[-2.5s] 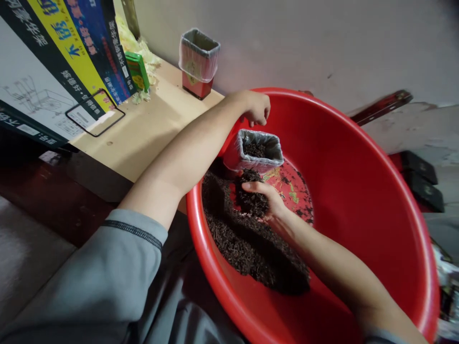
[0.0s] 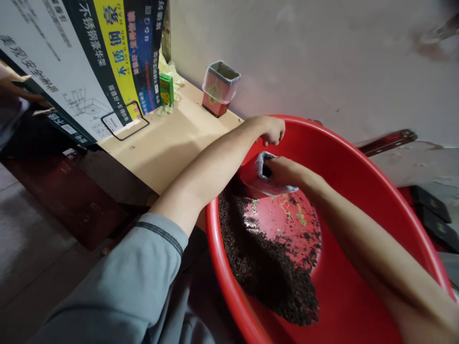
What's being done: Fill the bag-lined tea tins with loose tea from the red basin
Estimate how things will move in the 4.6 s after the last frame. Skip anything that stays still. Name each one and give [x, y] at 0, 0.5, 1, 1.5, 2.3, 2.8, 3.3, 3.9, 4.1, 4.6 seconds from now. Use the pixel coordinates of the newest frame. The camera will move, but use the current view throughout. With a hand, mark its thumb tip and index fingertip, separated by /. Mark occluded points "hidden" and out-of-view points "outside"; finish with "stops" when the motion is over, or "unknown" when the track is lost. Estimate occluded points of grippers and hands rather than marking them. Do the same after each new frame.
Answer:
right hand: [270, 173]/[267, 171] [271, 174]/[265, 173] [279, 171]/[267, 172] [281, 153]/[284, 160] unknown

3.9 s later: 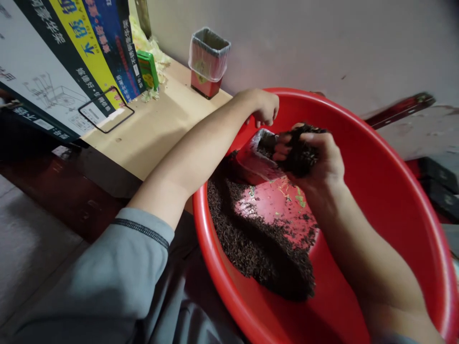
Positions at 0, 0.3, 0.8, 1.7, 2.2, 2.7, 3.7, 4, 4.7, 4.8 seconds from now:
left hand: [268, 128]/[272, 123] [267, 131]/[276, 124] [266, 127]/[275, 124] [267, 127]/[270, 124] [270, 130]/[267, 129] [279, 137]/[267, 134] [278, 142]/[268, 139] [276, 142]/[266, 141] stops
right hand: [297, 139]/[292, 135] [294, 130]/[307, 123] [281, 134]/[297, 123] [253, 190]/[253, 181] [212, 196]/[219, 192] [213, 194]/[217, 188] [315, 110]/[308, 113] [311, 118]/[298, 116] [306, 123]/[311, 123] [304, 124]/[311, 124]

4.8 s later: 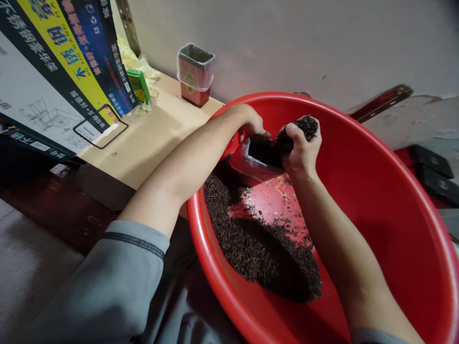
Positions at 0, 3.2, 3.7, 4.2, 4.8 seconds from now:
right hand: [290, 126]/[297, 125] [293, 107]/[292, 125] [270, 140]/[266, 141] [267, 152]/[257, 153] [254, 151]/[250, 152]

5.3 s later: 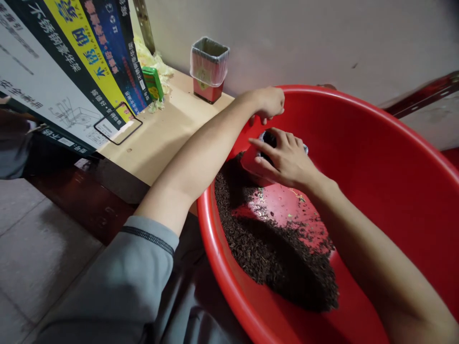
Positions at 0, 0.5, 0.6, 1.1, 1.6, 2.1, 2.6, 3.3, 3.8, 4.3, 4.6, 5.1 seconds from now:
left hand: [279, 116]/[278, 118] [274, 121]/[280, 120] [273, 122]/[280, 120] [278, 119]/[284, 118] [358, 183]/[341, 182] [295, 133]/[301, 127] [291, 139]/[285, 124] [289, 137]/[283, 124] [290, 108]/[290, 105] [285, 112]/[292, 109] [286, 113]/[293, 110] [285, 117]/[293, 113]
right hand: [254, 159]/[252, 141] [254, 152]/[254, 140] [254, 150]/[254, 138] [358, 100]/[326, 106] outside [352, 112]/[342, 143] [229, 196]/[239, 175] [215, 187]/[214, 181] [258, 152]/[255, 146] [277, 133]/[277, 134] [273, 148]/[267, 135] [268, 162]/[282, 123]

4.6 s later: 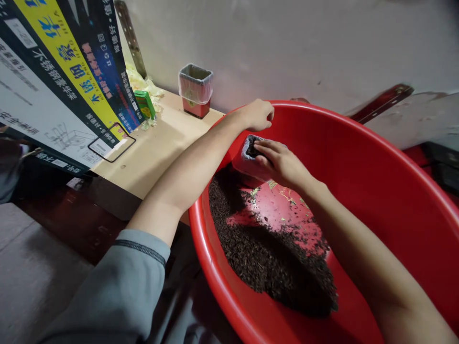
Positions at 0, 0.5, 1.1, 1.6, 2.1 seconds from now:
left hand: [266, 125]/[272, 123] [265, 129]/[272, 125] [263, 131]/[272, 127] [262, 132]/[273, 129] [263, 134]/[269, 132]
right hand: [257, 157]/[252, 146] [255, 169]/[264, 134] [263, 176]/[268, 139] [214, 206]/[216, 185] [211, 192]/[211, 192]

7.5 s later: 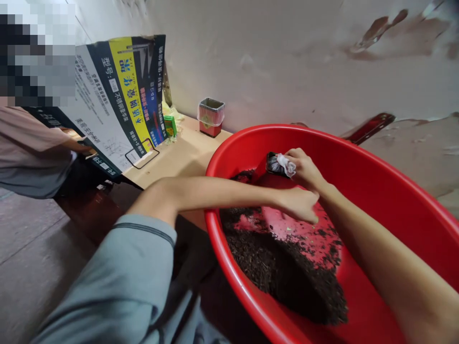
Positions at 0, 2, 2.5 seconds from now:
red tea tin lined with a plastic bag: [274, 168] [268, 185] [272, 183]
left hand: [310, 215]/[314, 209] [222, 112]/[228, 104] [215, 168]/[217, 166]
right hand: [281, 163]/[277, 167] [297, 187]/[295, 185] [294, 183]/[298, 190]

